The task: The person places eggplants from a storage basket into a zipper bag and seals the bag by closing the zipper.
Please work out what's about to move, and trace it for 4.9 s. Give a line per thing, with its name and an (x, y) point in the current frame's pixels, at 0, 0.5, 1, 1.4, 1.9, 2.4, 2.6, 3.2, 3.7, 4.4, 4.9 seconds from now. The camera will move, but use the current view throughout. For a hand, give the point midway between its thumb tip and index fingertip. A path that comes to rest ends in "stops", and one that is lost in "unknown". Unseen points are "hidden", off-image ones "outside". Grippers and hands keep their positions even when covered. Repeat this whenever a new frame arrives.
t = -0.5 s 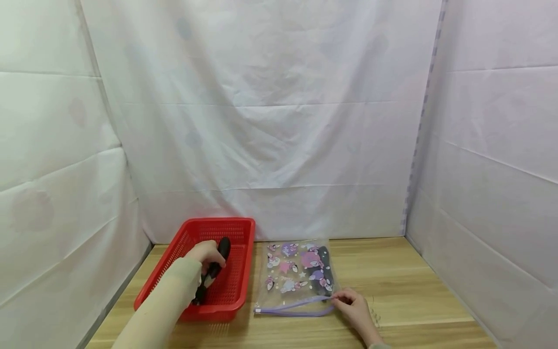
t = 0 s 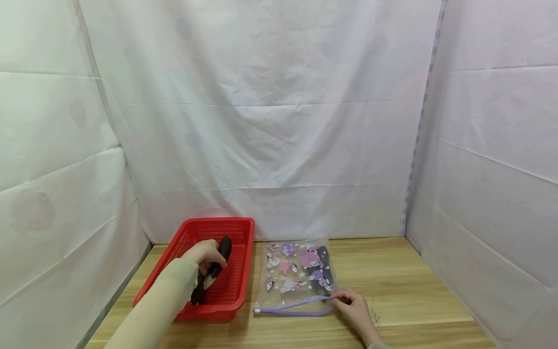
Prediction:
dark purple eggplant with pale green stem: (219, 261) (221, 261) (223, 262) (227, 263) (231, 264) (241, 266) (246, 267) (258, 272) (266, 277) (278, 291) (288, 305)
left hand: (221, 264) (223, 265) (225, 266) (231, 266) (236, 266) (245, 268) (249, 270) (260, 276) (267, 284) (279, 298) (290, 311)

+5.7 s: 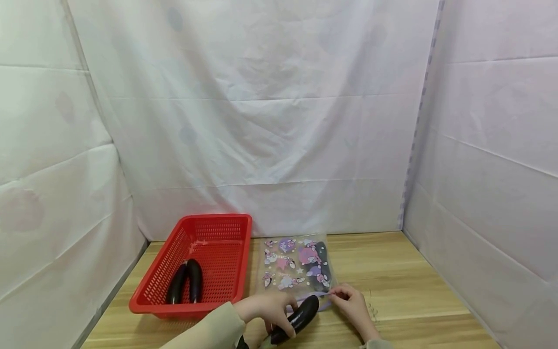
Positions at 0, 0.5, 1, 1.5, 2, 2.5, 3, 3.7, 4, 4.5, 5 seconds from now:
dark purple eggplant with pale green stem: (296, 321) (294, 323) (294, 317) (297, 310) (297, 306) (298, 299) (298, 299) (300, 293) (300, 291) (299, 285) (299, 278)
left hand: (295, 328) (292, 330) (293, 326) (297, 323) (299, 315) (298, 307) (294, 314) (299, 338) (303, 328) (304, 322) (308, 318)

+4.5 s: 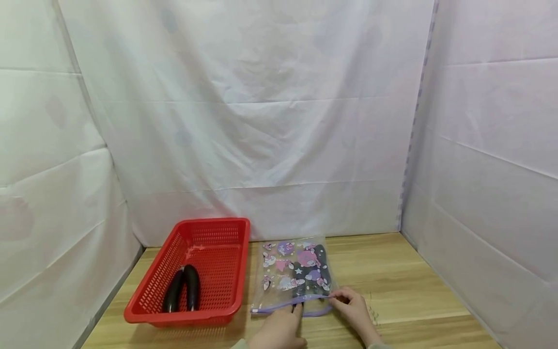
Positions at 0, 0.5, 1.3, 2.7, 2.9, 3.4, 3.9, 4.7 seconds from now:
dark purple eggplant with pale green stem: (299, 289) (299, 282) (299, 272) stops
left hand: (305, 327) (308, 322) (308, 314) (313, 328) (313, 333) (308, 342) (290, 322) (255, 282)

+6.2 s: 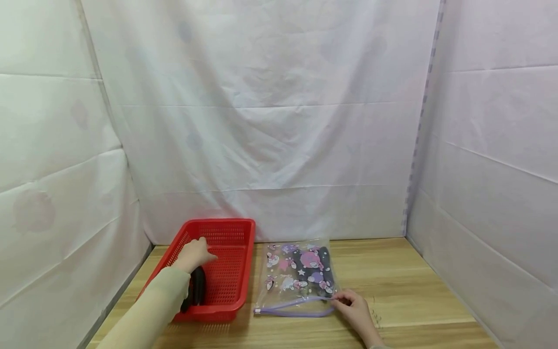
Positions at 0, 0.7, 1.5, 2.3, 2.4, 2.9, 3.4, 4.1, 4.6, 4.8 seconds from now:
dark purple curved eggplant: (200, 285) (200, 285) (200, 287) (203, 279) (203, 278) (206, 270) (209, 268) (212, 266) (213, 261) (212, 260)
left hand: (209, 252) (205, 267) (206, 280) (205, 280) (206, 280) (209, 274) (211, 269) (213, 268) (214, 264) (214, 262)

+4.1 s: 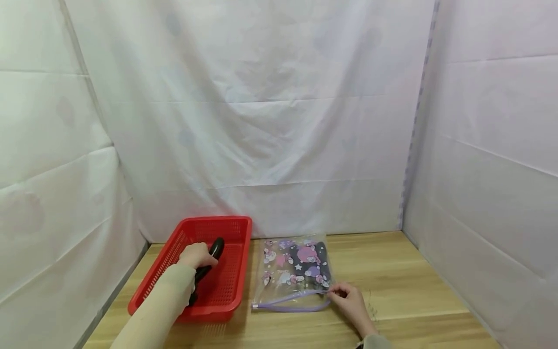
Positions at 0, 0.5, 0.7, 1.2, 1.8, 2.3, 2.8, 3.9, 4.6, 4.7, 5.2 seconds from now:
dark purple curved eggplant: (208, 263) (209, 258) (208, 257) (206, 257) (207, 257) (209, 259) (214, 259) (226, 260) (236, 259) (238, 259) (242, 262)
left hand: (209, 265) (211, 261) (210, 260) (208, 258) (210, 258) (212, 259) (217, 260) (229, 262) (241, 262) (242, 262) (246, 265)

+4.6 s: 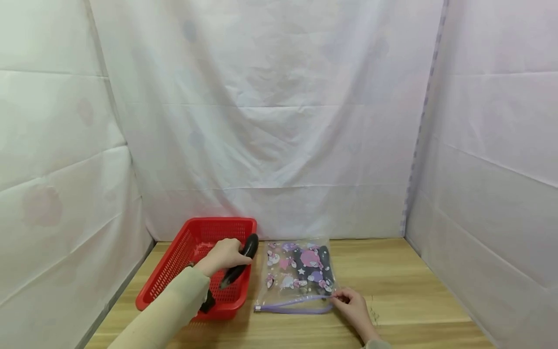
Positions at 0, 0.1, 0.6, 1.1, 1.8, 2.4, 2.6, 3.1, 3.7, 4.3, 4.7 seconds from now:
dark purple curved eggplant: (242, 262) (244, 262) (248, 264) (252, 267) (257, 275) (264, 284) (268, 289) (275, 307) (282, 316) (289, 321) (292, 324)
left hand: (246, 264) (247, 264) (251, 267) (255, 270) (259, 277) (266, 288) (269, 295) (276, 312) (282, 324) (288, 333) (291, 335)

